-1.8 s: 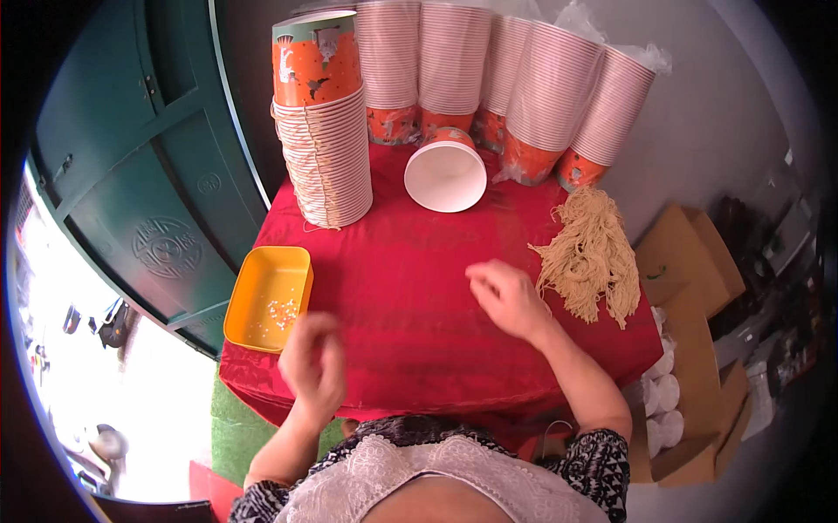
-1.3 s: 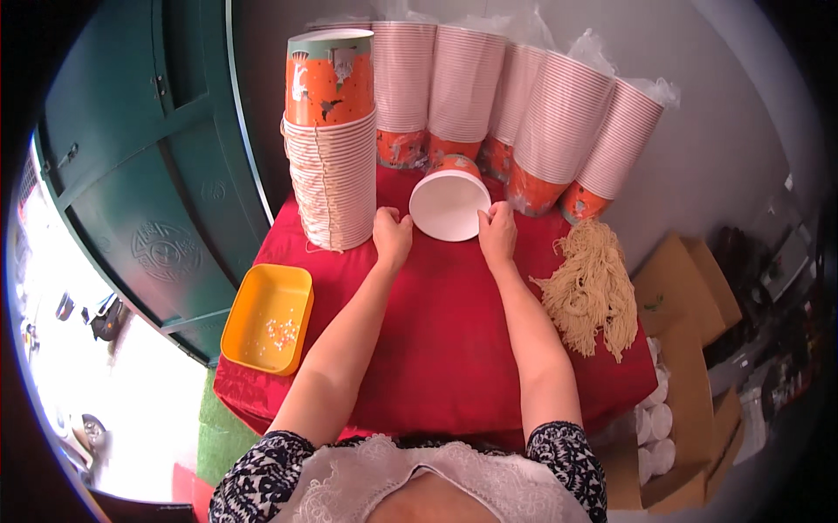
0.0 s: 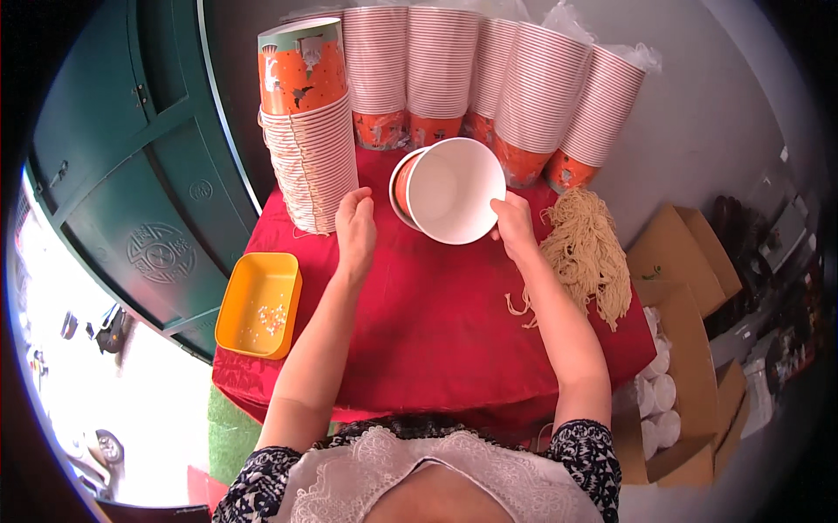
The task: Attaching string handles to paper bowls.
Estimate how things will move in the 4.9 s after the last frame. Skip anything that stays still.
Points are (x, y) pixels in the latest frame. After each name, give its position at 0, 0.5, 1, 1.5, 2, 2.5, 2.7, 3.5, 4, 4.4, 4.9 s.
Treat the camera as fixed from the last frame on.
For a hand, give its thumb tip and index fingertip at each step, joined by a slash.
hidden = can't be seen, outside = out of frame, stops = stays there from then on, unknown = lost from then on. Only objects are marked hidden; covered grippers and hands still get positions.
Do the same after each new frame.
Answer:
orange Halloween paper bowl: (450, 191) (451, 188) (449, 199) (458, 199) (412, 224) (406, 244) (409, 247) (420, 246) (412, 250) (426, 246) (429, 250)
orange Halloween paper bowl stack: (406, 187) (406, 187) (397, 188) (496, 184) stops
left hand: (365, 198)/(369, 189) (409, 225)/(402, 209) (391, 216)/(398, 208) (400, 204)/(393, 200) (371, 201)/(368, 219) (366, 213)/(361, 236) (369, 213)/(362, 235) (383, 232)/(364, 226) (430, 293)/(429, 284) (431, 294)/(427, 286) (421, 298)/(417, 295)
right hand: (492, 201)/(483, 204) (480, 214)/(471, 208) (469, 241)/(462, 232) (475, 242)/(468, 235) (471, 246)/(467, 288) (443, 281)/(441, 271) (444, 285)/(441, 274) (456, 273)/(452, 264) (450, 283)/(447, 272) (441, 298)/(442, 289) (431, 308)/(435, 297)

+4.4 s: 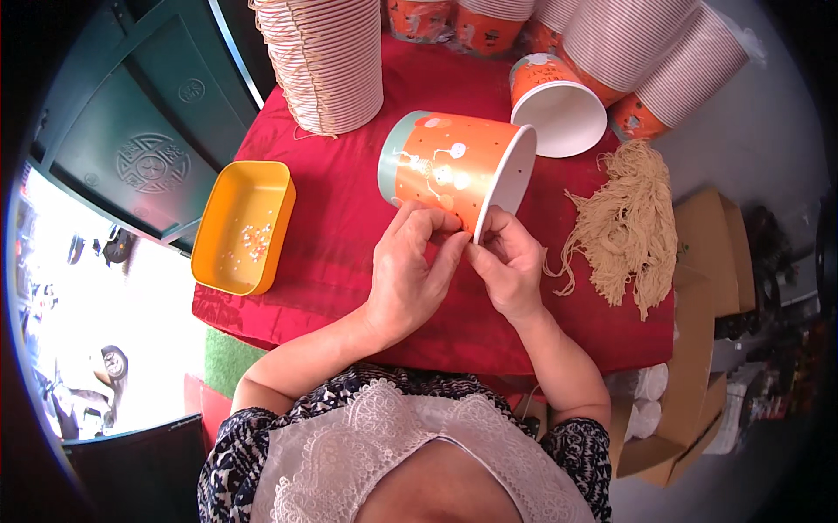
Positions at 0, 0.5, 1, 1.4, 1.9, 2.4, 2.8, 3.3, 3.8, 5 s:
orange Halloween paper bowl: (457, 171) (460, 176) (410, 177) (387, 174) stops
beige string handle: hidden hidden hidden hidden (561, 277) (565, 246) (565, 262) (564, 266) (557, 260) (554, 272)
left hand: (453, 237)/(450, 228) (440, 241)/(435, 236) (239, 218)/(236, 215) (222, 221)/(219, 225) (269, 257)/(289, 249) (402, 308)/(416, 302) (501, 277)/(508, 263) (533, 259)/(542, 242) (523, 263)/(522, 263) (496, 269)/(493, 265)
right hand: (466, 245)/(469, 233) (451, 253)/(459, 242) (425, 253)/(423, 238) (547, 236)/(552, 223) (572, 286)/(575, 282) (547, 266)/(554, 264) (560, 268)/(562, 267) (561, 266)/(560, 268) (550, 265)/(552, 258) (548, 280)/(552, 278)

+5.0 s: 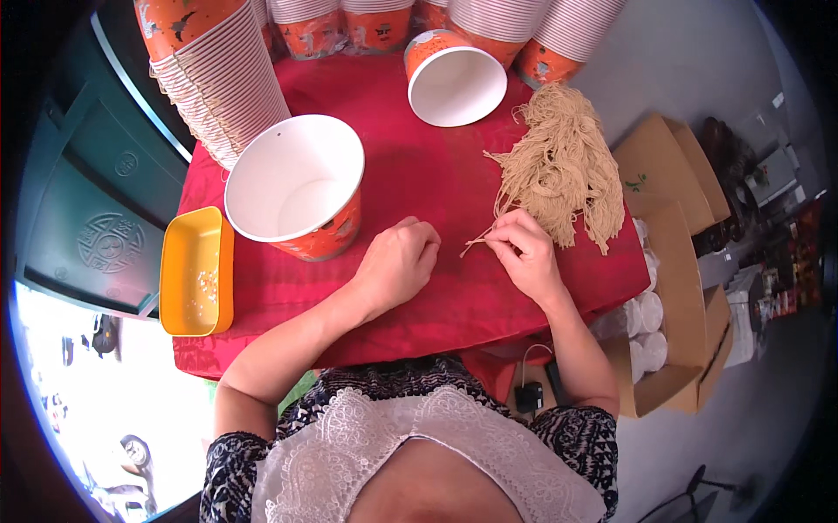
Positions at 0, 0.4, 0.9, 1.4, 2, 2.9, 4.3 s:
orange Halloween paper bowl: (297, 187) (297, 187) (297, 187) (297, 187) (297, 187) (297, 187) (307, 205)
beige string handle: (492, 233) (505, 241) (505, 236) (495, 215) (479, 221) (445, 241) (458, 233)
left hand: (431, 246)/(428, 244) (477, 237)/(479, 225) (467, 240)/(466, 234) (429, 238)/(427, 235) (402, 283)/(402, 274) (270, 261)/(261, 231) (295, 246)/(290, 235)
right hand: (489, 243)/(491, 239) (504, 262)/(505, 258) (507, 253)/(511, 250) (477, 254)/(481, 248) (420, 278)/(430, 273) (370, 281)/(379, 284) (372, 257)/(383, 261)

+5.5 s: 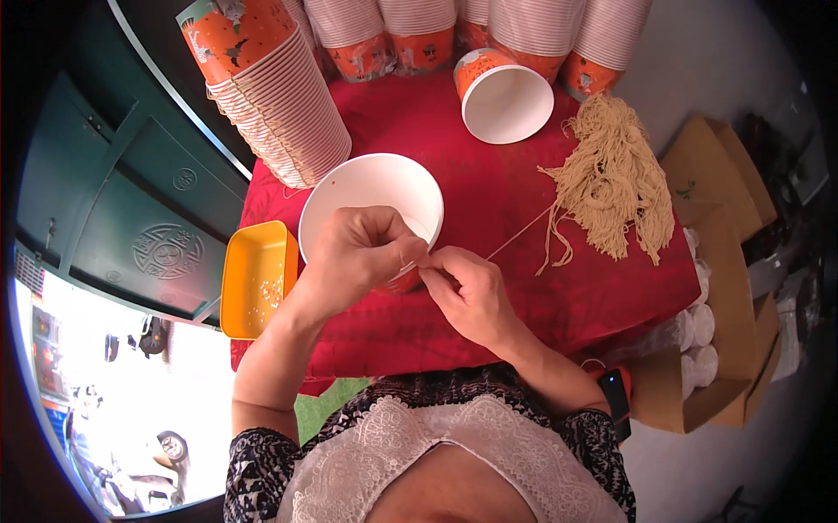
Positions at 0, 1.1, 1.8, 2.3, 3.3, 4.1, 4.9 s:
beige string handle: (508, 243) (438, 214) (430, 221) (428, 222) (425, 233) (421, 224) (435, 226)
left hand: (420, 247)/(405, 262) (425, 242)/(421, 245) (420, 233)/(414, 239) (422, 236)/(416, 241) (417, 254)/(414, 248) (406, 237)/(398, 231) (405, 239)/(403, 236)
right hand: (427, 272)/(430, 266) (439, 239)/(440, 234) (433, 250)/(436, 248) (436, 251)/(437, 247) (437, 243)/(436, 235) (440, 233)/(427, 222) (438, 245)/(438, 241)

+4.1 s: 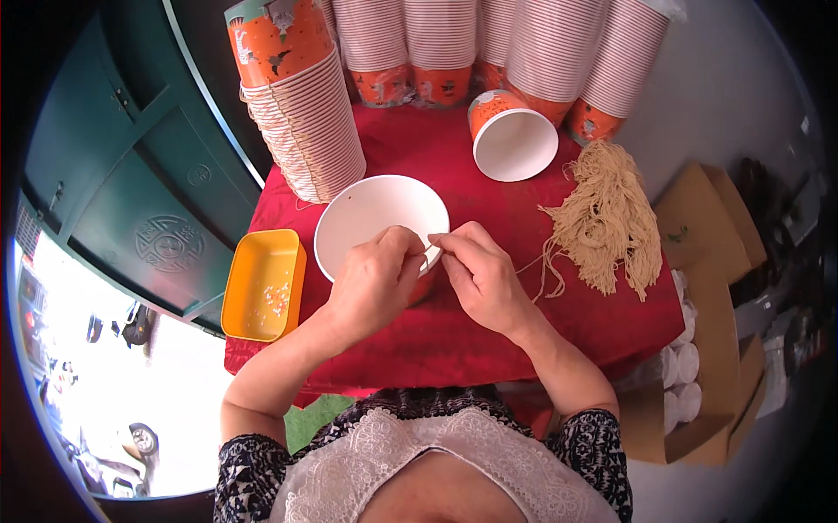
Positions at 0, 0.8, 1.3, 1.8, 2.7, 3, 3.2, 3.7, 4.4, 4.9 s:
orange Halloween paper bowl: (382, 237) (382, 237) (382, 237) (382, 237) (382, 237) (382, 237) (382, 237) (382, 237) (393, 241) (418, 254)
beige string handle: (432, 247) (444, 250) (440, 264) (435, 263) (429, 264) (430, 262) (430, 262) (460, 268) (477, 270) (531, 229)
left hand: (417, 258)/(410, 251) (416, 259)/(414, 256) (406, 244)/(400, 248) (413, 266)/(410, 260) (415, 261)/(416, 252) (413, 259)/(415, 254) (414, 269)/(417, 264) (412, 269)/(407, 269) (371, 255)/(380, 249) (352, 288)/(365, 280)
right hand: (448, 257)/(438, 245) (445, 267)/(446, 264) (445, 293)/(446, 293) (444, 263)/(446, 262) (433, 270)/(435, 264) (436, 262)/(429, 266) (436, 263)/(429, 267) (469, 265)/(478, 267) (489, 266)/(494, 265) (550, 216)/(522, 218)

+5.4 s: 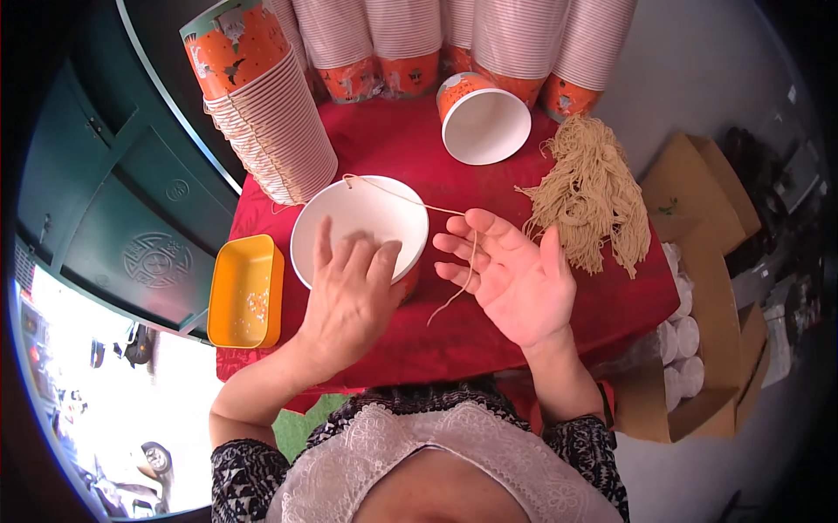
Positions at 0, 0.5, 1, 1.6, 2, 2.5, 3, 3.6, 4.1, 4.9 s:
orange Halloween paper bowl: (360, 239) (359, 243) (359, 243) (359, 243) (359, 243) (359, 256) stops
beige string handle: (458, 213) (454, 221) (424, 249) (430, 246) (429, 234) (425, 224) (427, 231) stops
left hand: (400, 279)/(393, 255) (442, 332)/(447, 330) (402, 359)/(400, 352) (365, 341)/(363, 332) (329, 305)/(334, 278) (365, 321)/(359, 319) (369, 323)/(362, 312) (363, 297)/(377, 277) (375, 303)/(394, 287) (393, 302)/(398, 298)
right hand: (558, 223)/(468, 214) (545, 239)/(466, 221) (440, 314)/(429, 296) (406, 336)/(409, 332) (407, 314)/(410, 314) (418, 312)/(429, 323) (414, 312)/(425, 325) (409, 310)/(421, 320) (406, 309)/(417, 318) (401, 309)/(411, 309)

